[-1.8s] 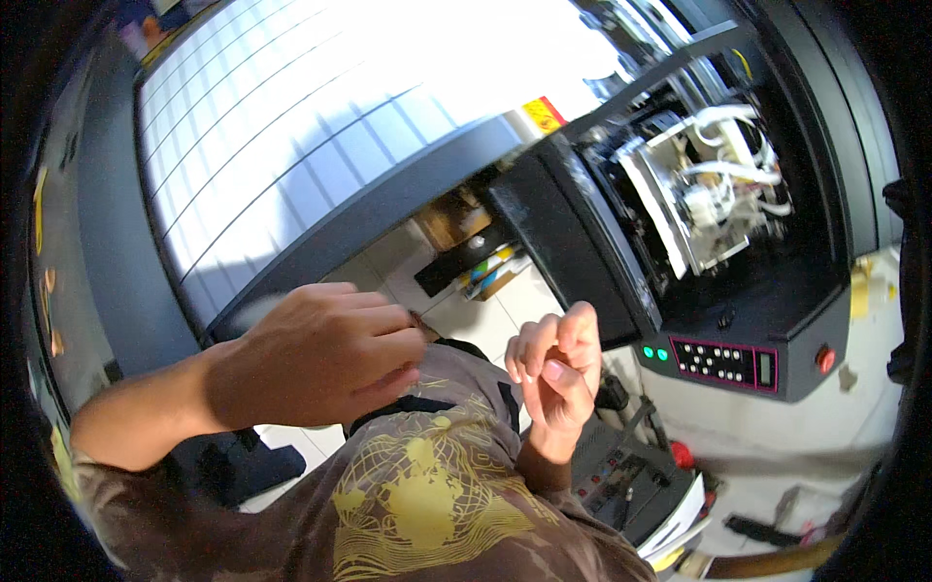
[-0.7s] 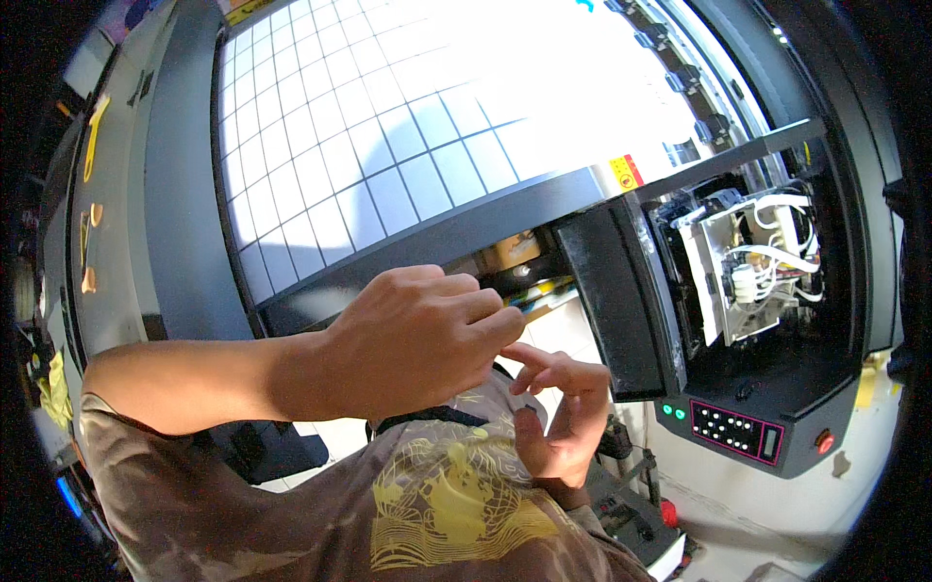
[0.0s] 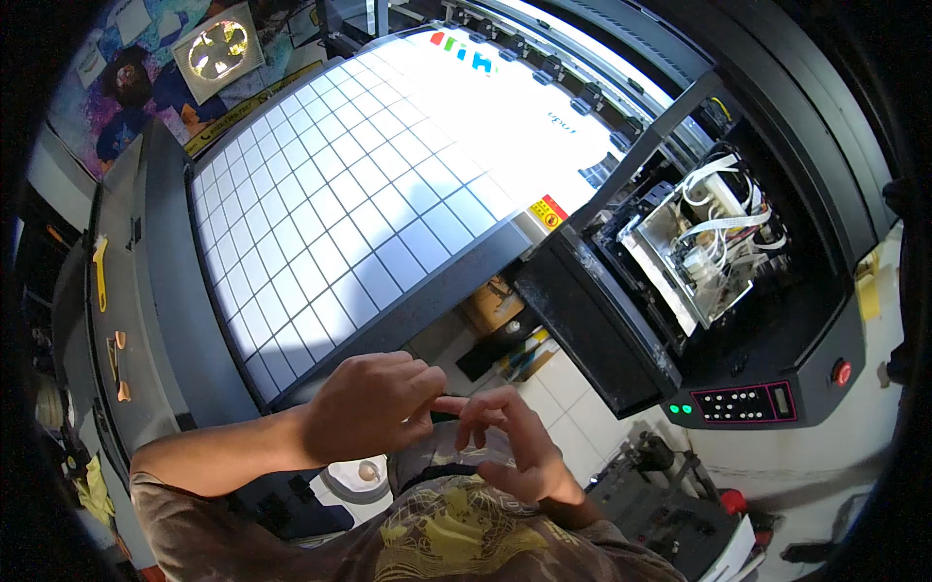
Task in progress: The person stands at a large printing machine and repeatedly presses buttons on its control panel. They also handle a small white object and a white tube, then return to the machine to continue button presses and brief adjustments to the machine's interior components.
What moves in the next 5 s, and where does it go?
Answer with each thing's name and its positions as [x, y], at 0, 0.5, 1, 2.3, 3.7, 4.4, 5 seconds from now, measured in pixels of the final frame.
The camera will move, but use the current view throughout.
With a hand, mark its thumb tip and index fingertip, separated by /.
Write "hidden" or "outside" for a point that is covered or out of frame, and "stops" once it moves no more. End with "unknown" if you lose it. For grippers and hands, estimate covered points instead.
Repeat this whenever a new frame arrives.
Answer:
left hand: [430, 409]/[423, 398] [427, 402]/[423, 390] [447, 425]/[426, 423] [450, 420]/[455, 401] [440, 420]/[445, 408] [434, 420]/[440, 409] [431, 433]/[438, 419]
right hand: [475, 471]/[467, 407] [506, 481]/[488, 408] [490, 486]/[489, 422] [594, 450]/[512, 412] [495, 483]/[491, 425] [491, 509]/[477, 431] [580, 466]/[500, 422]

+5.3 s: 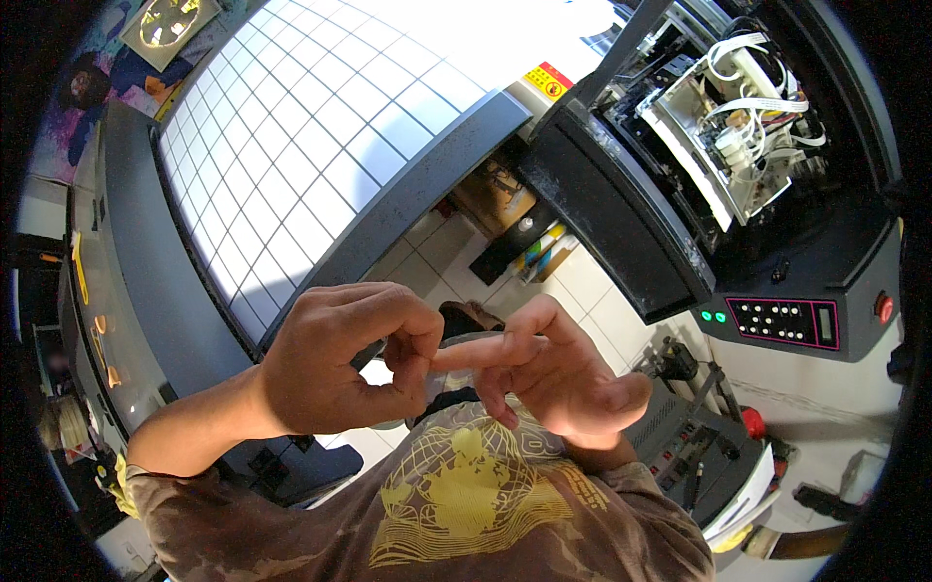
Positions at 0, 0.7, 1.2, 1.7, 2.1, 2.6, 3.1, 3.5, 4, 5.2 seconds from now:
left hand: [420, 363]/[419, 349] [411, 365]/[412, 348] [404, 341]/[402, 329] [426, 337]/[428, 319] [421, 328]/[417, 317] [439, 365]/[406, 367] [447, 339]/[437, 342] [434, 324]/[427, 325] [392, 271]/[377, 263] [379, 130]/[377, 105]
right hand: [649, 375]/[510, 340] [667, 345]/[508, 326] [634, 353]/[507, 329] [589, 442]/[516, 335] [495, 457]/[482, 358] [505, 456]/[504, 365] [490, 453]/[476, 386] [489, 440]/[466, 352] [495, 360]/[458, 267] [570, 85]/[469, 74]

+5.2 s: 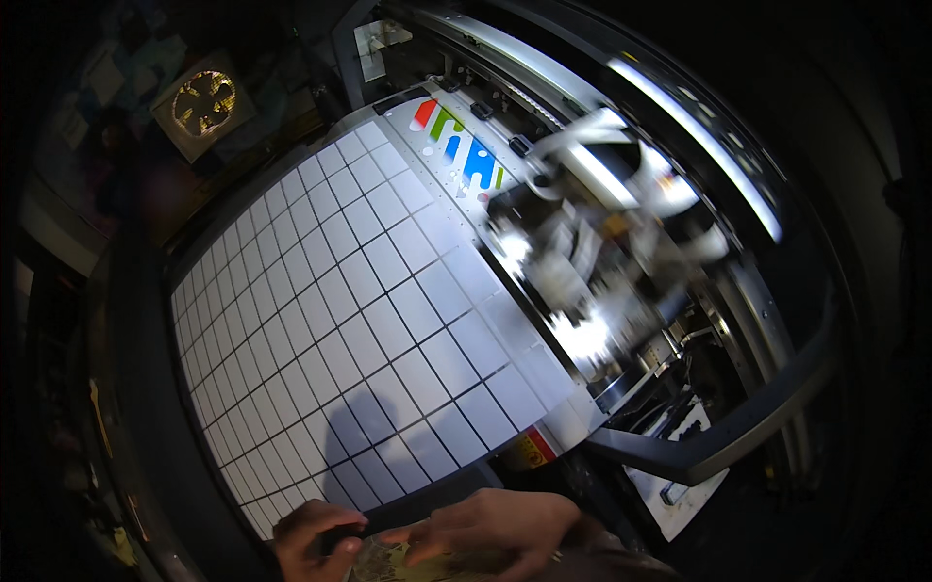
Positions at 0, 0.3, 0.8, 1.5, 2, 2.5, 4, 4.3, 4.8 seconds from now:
left hand: [355, 534]/[352, 517] [389, 511]/[391, 497] [381, 488]/[383, 479] [395, 488]/[389, 484] [391, 493]/[387, 487] [406, 505]/[397, 509] outside outside outside
right hand: outside/[419, 559] outside/[417, 540] [507, 580]/[425, 530] outside/[425, 529] [523, 578]/[440, 531] [551, 573]/[457, 538] outside outside outside

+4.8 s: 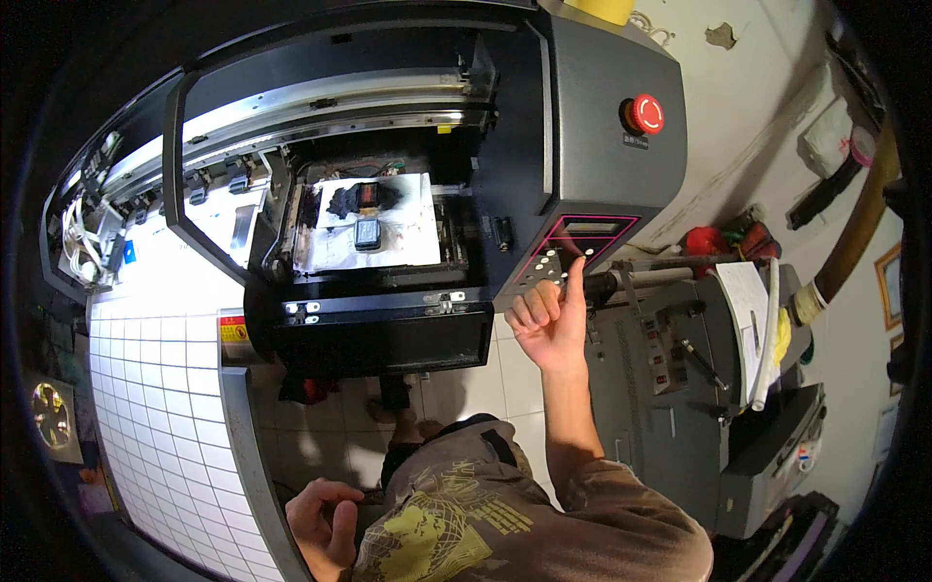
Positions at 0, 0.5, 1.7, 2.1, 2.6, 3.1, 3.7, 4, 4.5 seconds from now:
left hand: [354, 502]/[360, 497] [358, 483]/[354, 470] [206, 433]/[195, 427] [205, 412]/[195, 407] [199, 401]/[189, 394] [201, 399]/[191, 395] [197, 409]/[186, 405] [194, 417]/[182, 418] [208, 451]/[196, 458]
right hand: [588, 259]/[564, 317] [418, 443]/[409, 443] [216, 408]/[209, 428] [216, 387]/[199, 405] [211, 370]/[196, 396] [214, 368]/[191, 394] [202, 326]/[181, 392] [196, 305]/[186, 397] [206, 364]/[191, 450]

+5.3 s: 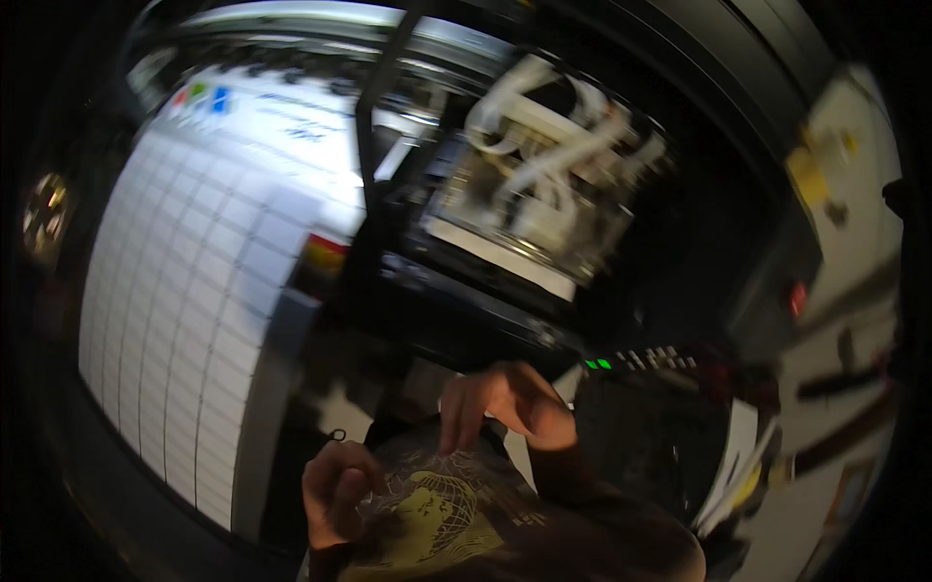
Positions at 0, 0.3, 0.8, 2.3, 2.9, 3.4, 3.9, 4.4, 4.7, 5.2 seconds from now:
left hand: [350, 468]/[366, 479] [423, 489]/[425, 507] [459, 520]/[449, 528] [471, 483]/[474, 480] [494, 514]/[495, 508] [502, 524]/[500, 516] [510, 528]/[504, 530] [506, 522]/[498, 524] [493, 518]/[490, 513] [466, 498]/[469, 485]
right hand: [569, 412]/[473, 447] [653, 356]/[612, 398] [665, 349]/[615, 381] [521, 484]/[524, 453] [511, 529]/[536, 499] [517, 548]/[560, 523] [521, 538]/[557, 519] [510, 534]/[534, 521] [497, 531]/[494, 519] [467, 531]/[462, 524]

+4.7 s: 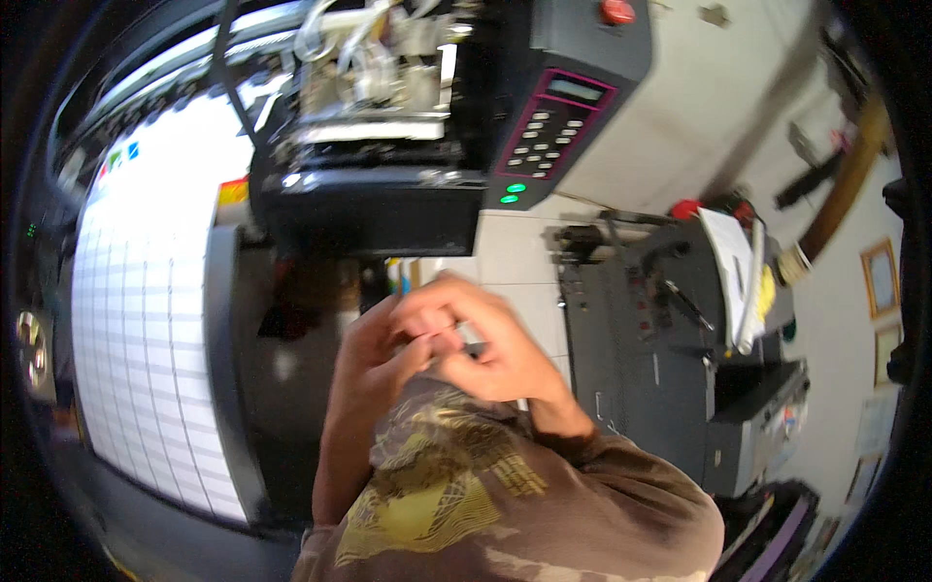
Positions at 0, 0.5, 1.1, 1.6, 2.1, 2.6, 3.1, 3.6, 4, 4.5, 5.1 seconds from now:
left hand: [433, 339]/[428, 335] [402, 333]/[405, 325] [427, 345]/[443, 325] [449, 350]/[465, 335] [465, 357]/[477, 346] [459, 346]/[470, 328] [471, 344]/[481, 343] [504, 403]/[515, 391] [537, 362]/[537, 355] [635, 283]/[639, 279] [692, 227]/[689, 217]
right hand: [439, 349]/[411, 315] [404, 357]/[395, 349] [427, 355]/[414, 356] [453, 353]/[440, 359] [463, 356]/[449, 358] [469, 343]/[452, 345] [483, 351]/[470, 355] [521, 402]/[513, 397] [548, 358]/[539, 351] [659, 267]/[652, 259] [702, 217]/[700, 210]

